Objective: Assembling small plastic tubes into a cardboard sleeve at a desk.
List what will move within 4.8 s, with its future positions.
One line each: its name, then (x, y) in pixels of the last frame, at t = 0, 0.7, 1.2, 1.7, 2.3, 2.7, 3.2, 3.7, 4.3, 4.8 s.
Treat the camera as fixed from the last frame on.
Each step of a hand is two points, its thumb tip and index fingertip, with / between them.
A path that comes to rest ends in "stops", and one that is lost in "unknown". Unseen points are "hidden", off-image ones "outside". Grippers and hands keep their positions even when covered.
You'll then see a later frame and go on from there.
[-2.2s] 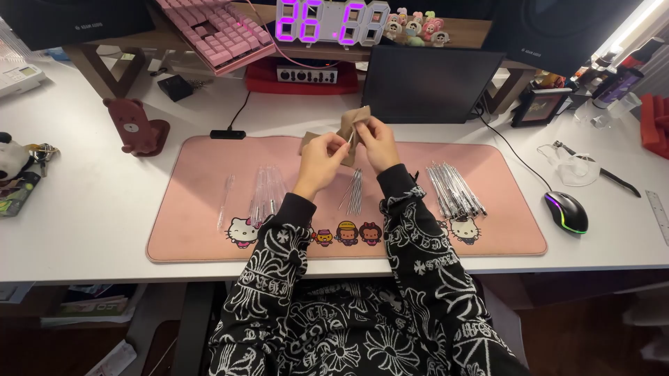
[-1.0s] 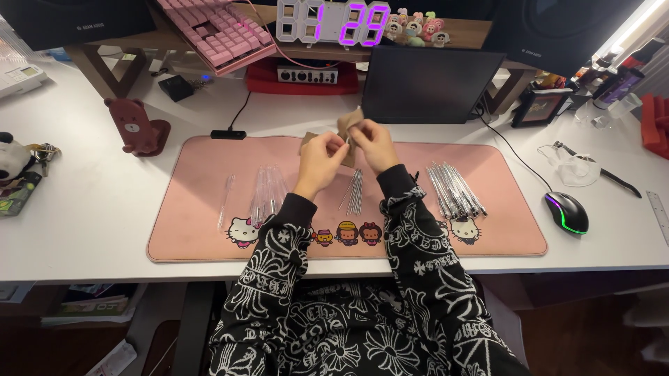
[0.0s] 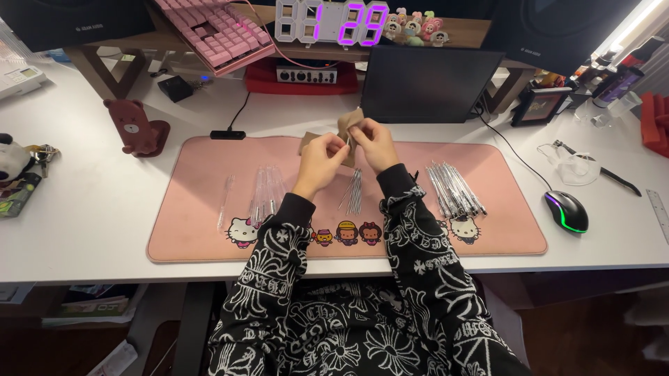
thin white pen refill: (348, 138) (356, 154) (359, 143) (354, 148) (348, 131) (334, 129) (346, 138) (347, 138) (352, 138) (354, 138)
left hand: (349, 149)/(346, 147) (357, 157)/(362, 144) (358, 155)/(370, 147) (360, 150)/(365, 143) (351, 137)/(354, 130) (339, 132)/(341, 138) (350, 141)/(348, 144) (349, 143)/(344, 144) (352, 145)/(350, 147) (352, 147)/(350, 147)
right hand: (350, 127)/(351, 132) (357, 125)/(355, 129) (364, 121)/(359, 123) (363, 122)/(357, 123) (359, 122)/(352, 125) (354, 121)/(351, 128) (351, 127)/(349, 131) (350, 125)/(349, 131) (358, 121)/(357, 128) (366, 117)/(363, 123)

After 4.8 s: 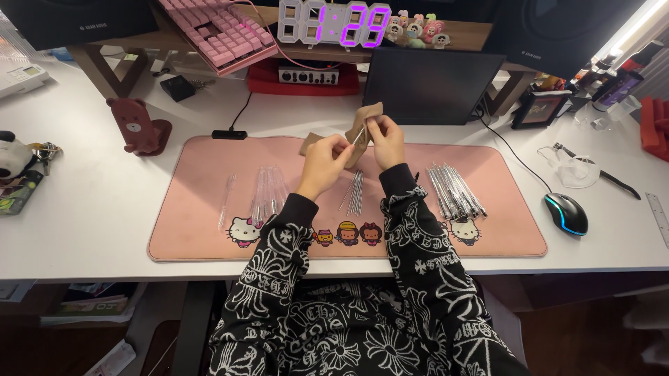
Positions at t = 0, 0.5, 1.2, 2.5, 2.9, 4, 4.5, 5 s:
brown cleaning cloth: (356, 136) (366, 134) (332, 141) stops
thin white pen refill: (355, 139) (342, 117) (336, 113) (372, 112) (374, 114) (377, 111) (365, 118) (352, 133)
clear plastic pen barrel: (226, 203) (226, 203) (226, 203) hidden (230, 177) (338, 164) stops
left hand: (354, 148)/(352, 148) (337, 133)/(339, 135) (333, 129)/(336, 132) (237, 179)/(221, 186) (234, 170)/(224, 177) (345, 151)/(351, 146) stops
right hand: (368, 118)/(365, 124) (388, 110)/(387, 115) (350, 133)/(347, 120) (371, 116)/(390, 92) (375, 115)/(393, 95) (382, 110)/(400, 91) (367, 117)/(382, 94) (360, 119)/(365, 106)

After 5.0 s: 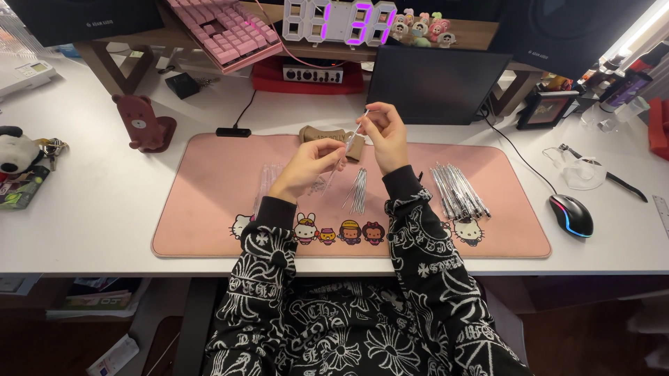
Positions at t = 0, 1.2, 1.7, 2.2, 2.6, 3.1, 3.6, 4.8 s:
thin white pen refill: (354, 133) (336, 155) (333, 157) (333, 156) (333, 156) (333, 156) (312, 162) hidden
clear plastic pen barrel: (339, 160) (333, 160) (331, 161) (331, 161) (330, 161) (331, 162) (312, 164) (230, 182)
left hand: (346, 150)/(351, 146) (342, 146)/(346, 141) (340, 141)/(344, 138) (340, 141)/(343, 138) (340, 141)/(342, 138) (339, 140)/(341, 137) (324, 141)/(322, 134) (234, 178)/(223, 179)
right hand: (363, 119)/(368, 106) (351, 126)/(346, 128) (346, 129)/(342, 126) (346, 131)/(340, 124) (345, 130)/(341, 124) (345, 130)/(340, 123) (366, 123)/(357, 118) (400, 165)/(406, 165)

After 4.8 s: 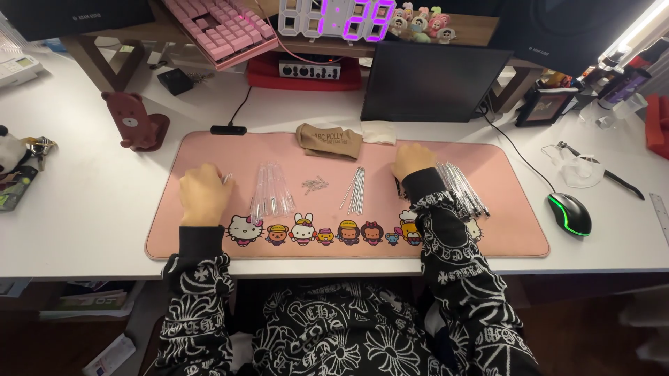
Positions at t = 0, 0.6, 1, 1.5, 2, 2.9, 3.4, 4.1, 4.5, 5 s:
brown cleaning cloth: (329, 141) (329, 141) (329, 141) (317, 144) (351, 132) (351, 139) stops
clear plastic pen barrel: (226, 183) (220, 203) stops
small black pen plunger: hidden (337, 120) (298, 113) (299, 114) (340, 131) stops
left hand: (229, 179)/(218, 180) (333, 131)/(330, 127) (303, 125)/(302, 125) (300, 127)/(300, 125) (337, 137)/(337, 136) stops
right hand: (398, 164)/(404, 164) (343, 106)/(339, 104) (313, 102)/(317, 111) (314, 130)/(313, 127) (355, 124)/(352, 117) (349, 128)/(350, 134) (350, 129)/(349, 131) (354, 128)/(351, 135) (350, 130)/(350, 132) (356, 125)/(349, 134)

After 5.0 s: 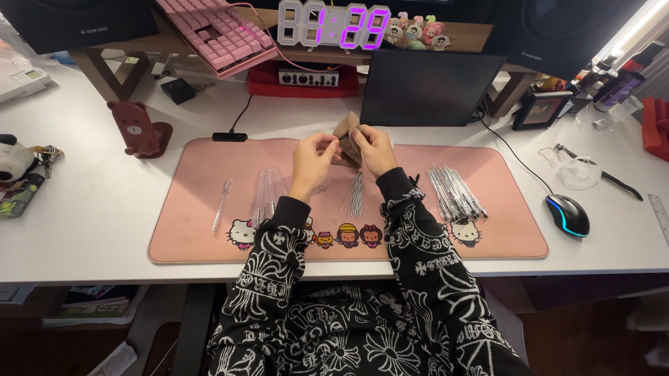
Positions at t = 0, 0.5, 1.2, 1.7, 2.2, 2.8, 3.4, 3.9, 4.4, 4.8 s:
small black pen plunger: (340, 139) (339, 139) hidden hidden (341, 134) (341, 134) (334, 134) (325, 133) (342, 142) (346, 139)
left hand: (337, 142)/(339, 138) (339, 142)/(340, 140) (339, 143)/(341, 141) (341, 143)/(342, 140) (336, 139)/(338, 137) (335, 140)/(338, 137) (338, 137)/(335, 130) (325, 130)/(328, 130) (346, 144)/(342, 141) (343, 139)/(351, 150)

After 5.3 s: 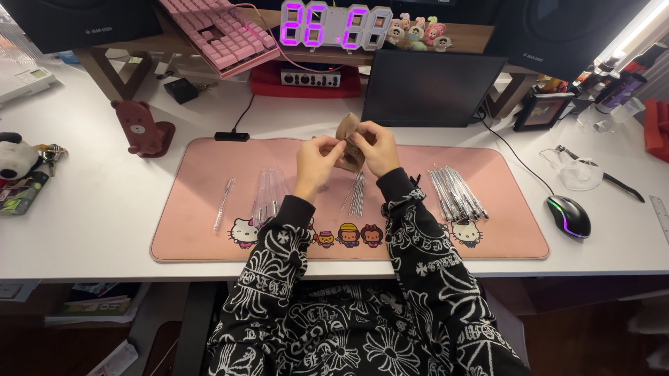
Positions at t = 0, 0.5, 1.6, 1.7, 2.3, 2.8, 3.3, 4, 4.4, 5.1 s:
small black pen plunger: (346, 140) (344, 141) (345, 139) (346, 138) (345, 136) (337, 132) (325, 128) (339, 136) (348, 138) (347, 137)
left hand: (346, 145)/(345, 145) (340, 139)/(347, 150) (346, 141)/(345, 148) (348, 141)/(345, 147) (345, 140)/(342, 143) (340, 136)/(337, 131) (321, 128)/(321, 124) (345, 141)/(340, 133) (348, 141)/(346, 144) (346, 140)/(348, 143)

